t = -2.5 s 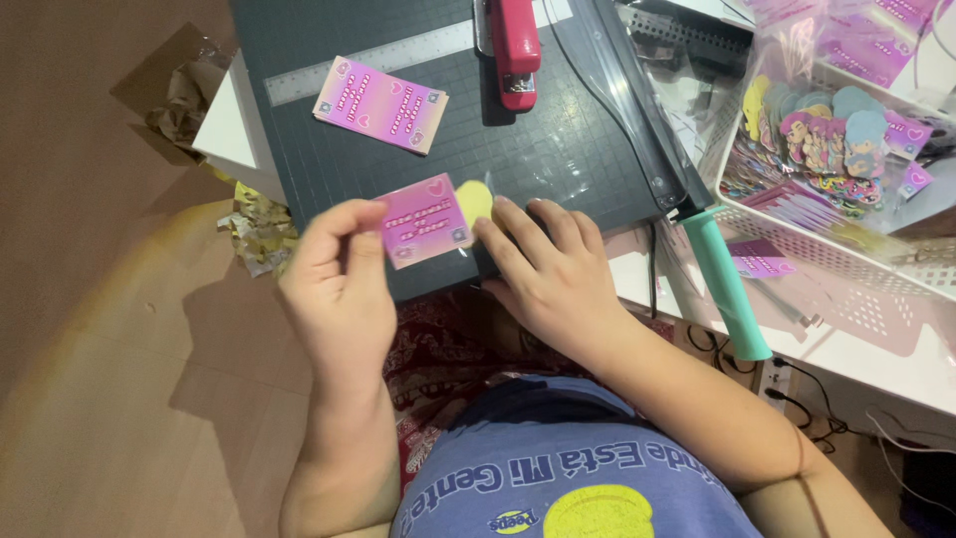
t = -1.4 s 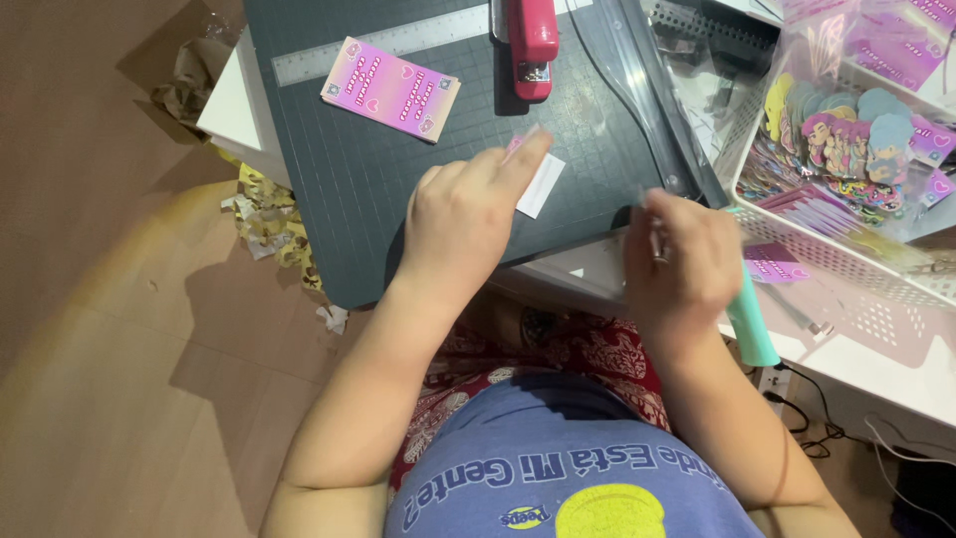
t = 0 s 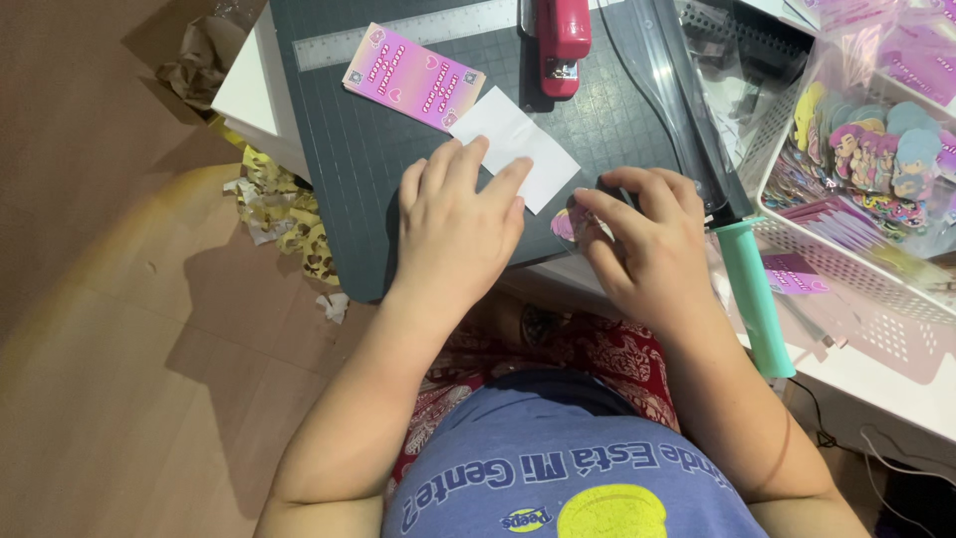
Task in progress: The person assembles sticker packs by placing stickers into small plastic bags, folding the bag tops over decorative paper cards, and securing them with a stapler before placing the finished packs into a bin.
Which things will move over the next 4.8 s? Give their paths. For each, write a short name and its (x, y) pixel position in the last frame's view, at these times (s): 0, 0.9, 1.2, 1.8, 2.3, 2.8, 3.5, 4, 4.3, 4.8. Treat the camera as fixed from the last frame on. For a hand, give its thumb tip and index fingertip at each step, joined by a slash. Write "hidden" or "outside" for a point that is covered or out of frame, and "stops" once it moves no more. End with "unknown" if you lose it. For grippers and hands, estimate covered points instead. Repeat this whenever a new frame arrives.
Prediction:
left hand: (516, 199)/(525, 154) (497, 179)/(503, 158) (499, 179)/(501, 151) (513, 183)/(502, 156) (512, 187)/(501, 157) stops
right hand: (591, 228)/(577, 197) (594, 191)/(579, 170) (593, 193)/(578, 171) (594, 195)/(578, 173) (591, 194)/(586, 163) (591, 198)/(583, 173) (594, 199)/(582, 177) (595, 200)/(582, 177) (595, 201)/(582, 177) (580, 181)/(570, 156)

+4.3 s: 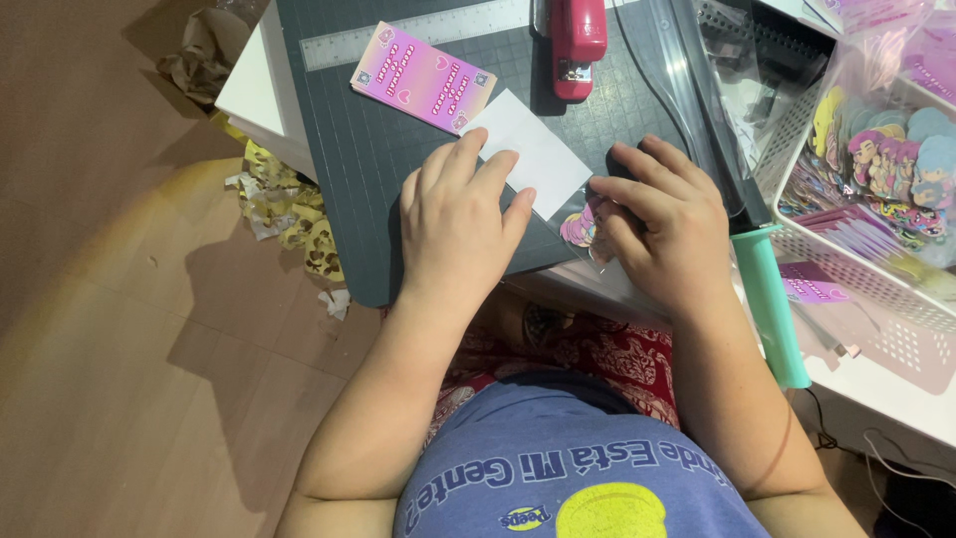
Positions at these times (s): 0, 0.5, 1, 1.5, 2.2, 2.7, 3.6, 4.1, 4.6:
pink folded header card: (527, 152) (527, 152) (520, 150) (520, 150) (540, 178) (639, 218) (652, 313) (629, 292) (639, 293)
clear bag of pink and yellow stickers: (586, 229) (586, 229) (586, 229) (586, 229) (586, 229) (611, 282) hidden hidden (620, 323)
stack of pink printed cards: (423, 79) (423, 79) (423, 79) (423, 79) (451, 107) stops
left hand: (529, 190)/(511, 159) (527, 195)/(511, 164) (526, 197)/(514, 161) (513, 179)/(505, 149) (518, 190)/(494, 160) (608, 226)/(598, 170) (599, 280)/(646, 289) (613, 267)/(616, 246) (617, 249)/(625, 256)
right hand: (606, 206)/(594, 182) (592, 185)/(581, 160) (560, 150)/(535, 123) (552, 154)/(536, 126) (572, 180)/(566, 112) (635, 221)/(647, 197) (703, 297)/(670, 276) (646, 292)/(660, 265) (664, 267)/(643, 235)

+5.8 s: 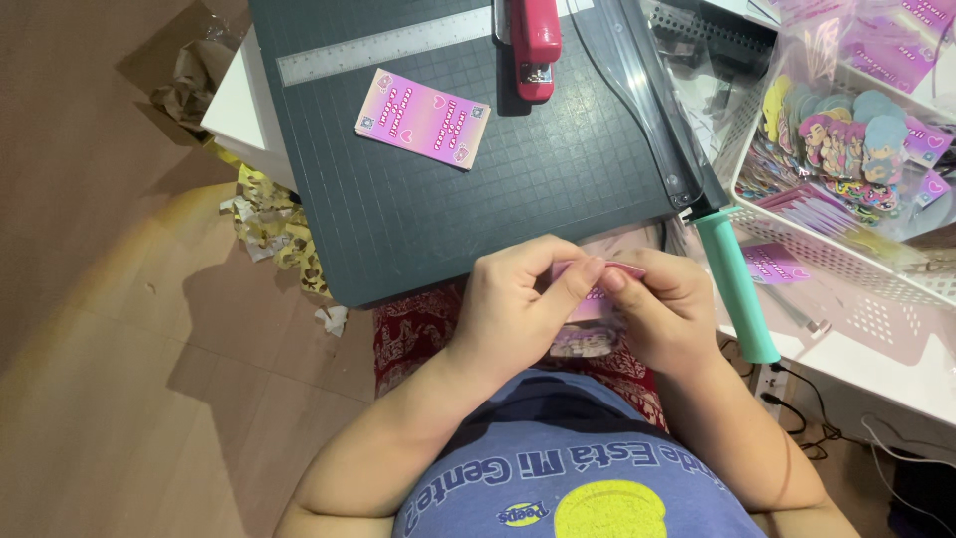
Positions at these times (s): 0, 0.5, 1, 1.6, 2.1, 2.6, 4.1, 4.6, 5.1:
pink folded header card: (593, 287) (566, 247) (510, 233) (548, 251) (554, 252) (552, 237) (551, 235) (551, 235) (553, 217)
clear bag of pink and yellow stickers: (586, 335) (567, 308) (519, 307) (539, 319) (546, 321) (545, 310) (547, 304) (551, 312) (547, 295)
pink-red stapler: (535, 39) (535, 39) (536, 27) (578, 137) (652, 150) (598, 193) (591, 198) (591, 196) (591, 182)
left hand: (597, 257)/(593, 274) (558, 252)/(559, 266) (498, 250)/(497, 278) (532, 267)/(513, 300) (541, 266)/(519, 295) (539, 249)/(514, 282) (567, 261)/(533, 264) (588, 281)/(553, 262) (531, 257)/(525, 242)
right hand: (606, 270)/(596, 289) (608, 213)/(599, 262) (521, 71)/(520, 33) (574, 124)/(590, 73) (667, 123)/(642, 120) (590, 161)/(596, 127) (576, 163)/(586, 143) (575, 161)/(587, 142) (613, 123)/(604, 137)

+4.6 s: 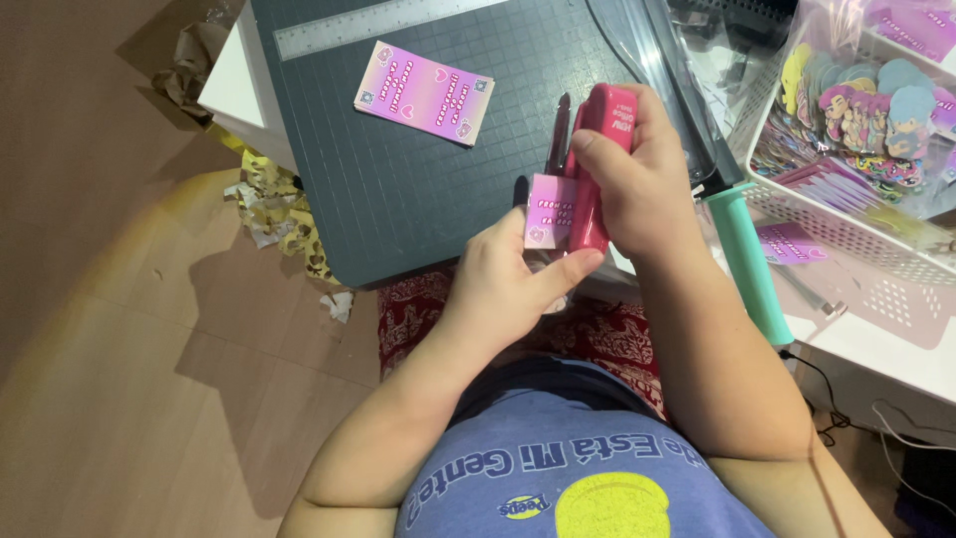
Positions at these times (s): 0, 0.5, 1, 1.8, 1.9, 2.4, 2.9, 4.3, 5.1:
pink folded header card: (557, 214) (560, 194) (557, 192) (552, 198) (550, 197) (555, 200) (565, 227) (616, 324) (675, 308)
clear bag of pink and yellow stickers: (556, 294) (550, 276) (551, 276) (545, 281) (546, 284) (552, 288) (538, 301) hidden (687, 329)
pink-red stapler: (599, 172) (600, 158) (594, 158) (590, 160) (589, 159) (581, 166) (597, 144) (534, 127) (534, 127)
left hand: (594, 261)/(558, 242) (536, 236)/(530, 220) (543, 236)/(532, 219) (537, 232)/(532, 207) (563, 240)/(538, 207) (558, 233)/(545, 230) (561, 265)/(528, 189) (612, 308)/(619, 301) (641, 286)/(637, 286)
right hand: (582, 136)/(595, 116) (623, 95)/(614, 110) (613, 93)/(613, 102) (611, 96)/(609, 105) (610, 96)/(609, 105) (591, 107)/(599, 110) (654, 67)/(631, 87) (615, 314)/(611, 314) (741, 380)/(737, 308)

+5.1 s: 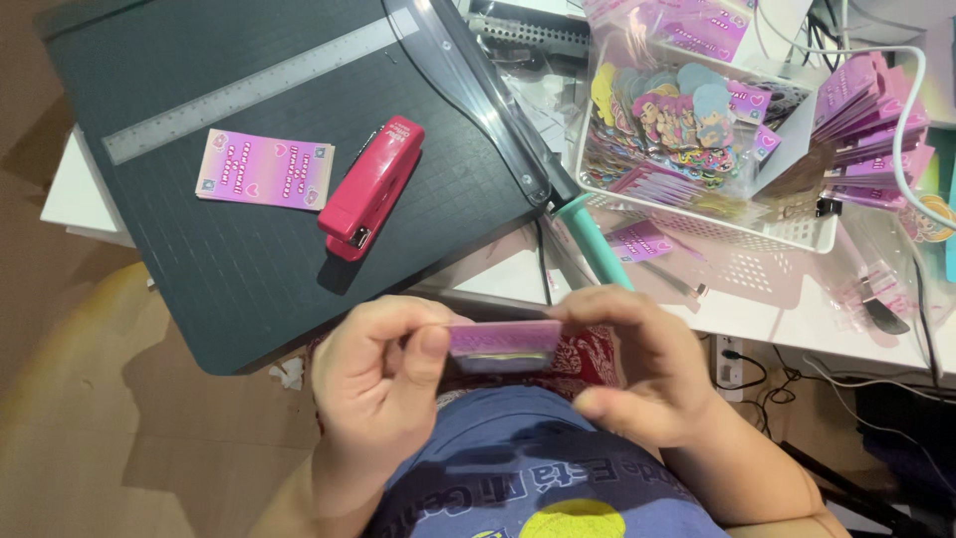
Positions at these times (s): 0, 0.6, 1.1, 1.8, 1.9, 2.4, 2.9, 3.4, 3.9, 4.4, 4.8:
pink folded header card: (505, 339) (729, 104) (675, 168) (649, 179) stops
clear bag of pink and yellow stickers: (503, 362) (728, 150) (715, 204) (705, 203) stops
pink-red stapler: (370, 185) (370, 185) (370, 185) (370, 185) (370, 185) (370, 185) (377, 176) (386, 113) (378, 108) stops
clear bag of blue-haired stickers: hidden hidden hidden hidden hidden (710, 101) (741, 130) (603, 216) (504, 271) (506, 282) (518, 310)
left hand: (443, 333)/(458, 328) (483, 327)/(486, 306) (487, 323)/(489, 306) (496, 332)/(495, 315) (498, 334)/(497, 317) (486, 332)/(483, 316) (369, 240)/(370, 212) (384, 154)/(388, 125) (493, 290)/(475, 244) (482, 294)/(472, 261) (503, 310)/(491, 262)
right hand: (581, 393)/(573, 323) (772, 120)/(756, 101) (701, 182)/(701, 172) (781, 162)/(794, 151) (761, 172)/(772, 163) (697, 125)/(703, 121) (735, 100)/(773, 40) (632, 213)/(669, 134) (539, 286)/(596, 193) (606, 288)/(606, 285) (607, 349)/(561, 322)

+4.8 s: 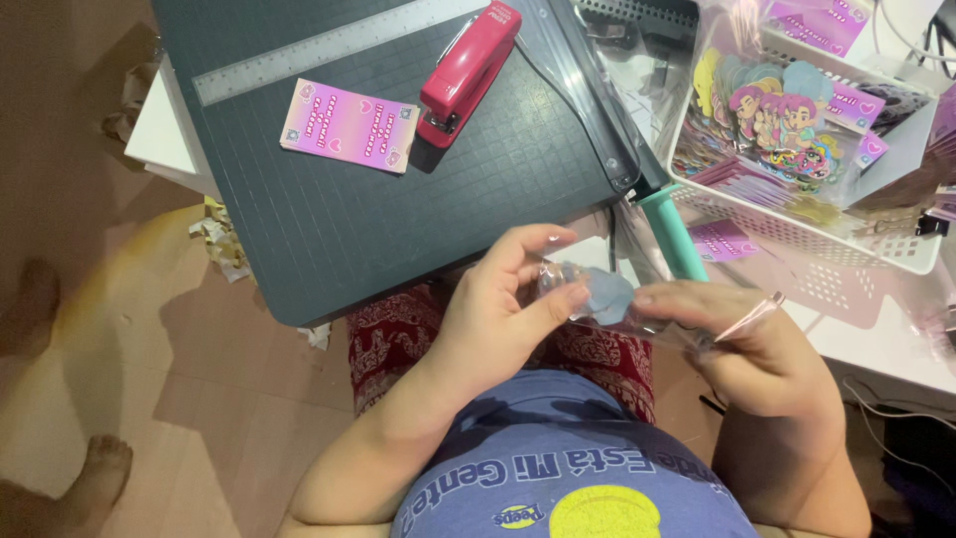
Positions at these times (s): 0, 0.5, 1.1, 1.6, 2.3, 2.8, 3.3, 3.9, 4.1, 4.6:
clear bag of blue-haired stickers: (595, 294) (583, 281) (600, 276) (608, 279) (610, 285) (606, 273) (607, 275) (612, 273) (615, 275) (640, 268)
left hand: (582, 293)/(573, 242) (589, 277)/(578, 235) (579, 280)/(595, 220) (584, 297)/(604, 233) (598, 280)/(604, 225) (589, 281)/(596, 221) (585, 270)/(596, 222) (597, 284)/(608, 231) (599, 284)/(612, 234) (627, 275)/(635, 231)
right hand: (684, 345)/(636, 312) (623, 329)/(601, 307) (639, 322)/(615, 297) (641, 323)/(631, 287) (645, 325)/(634, 287) (637, 317)/(623, 279) (645, 323)/(630, 293) (650, 323)/(629, 282) (653, 332)/(635, 298) (689, 341)/(681, 301)

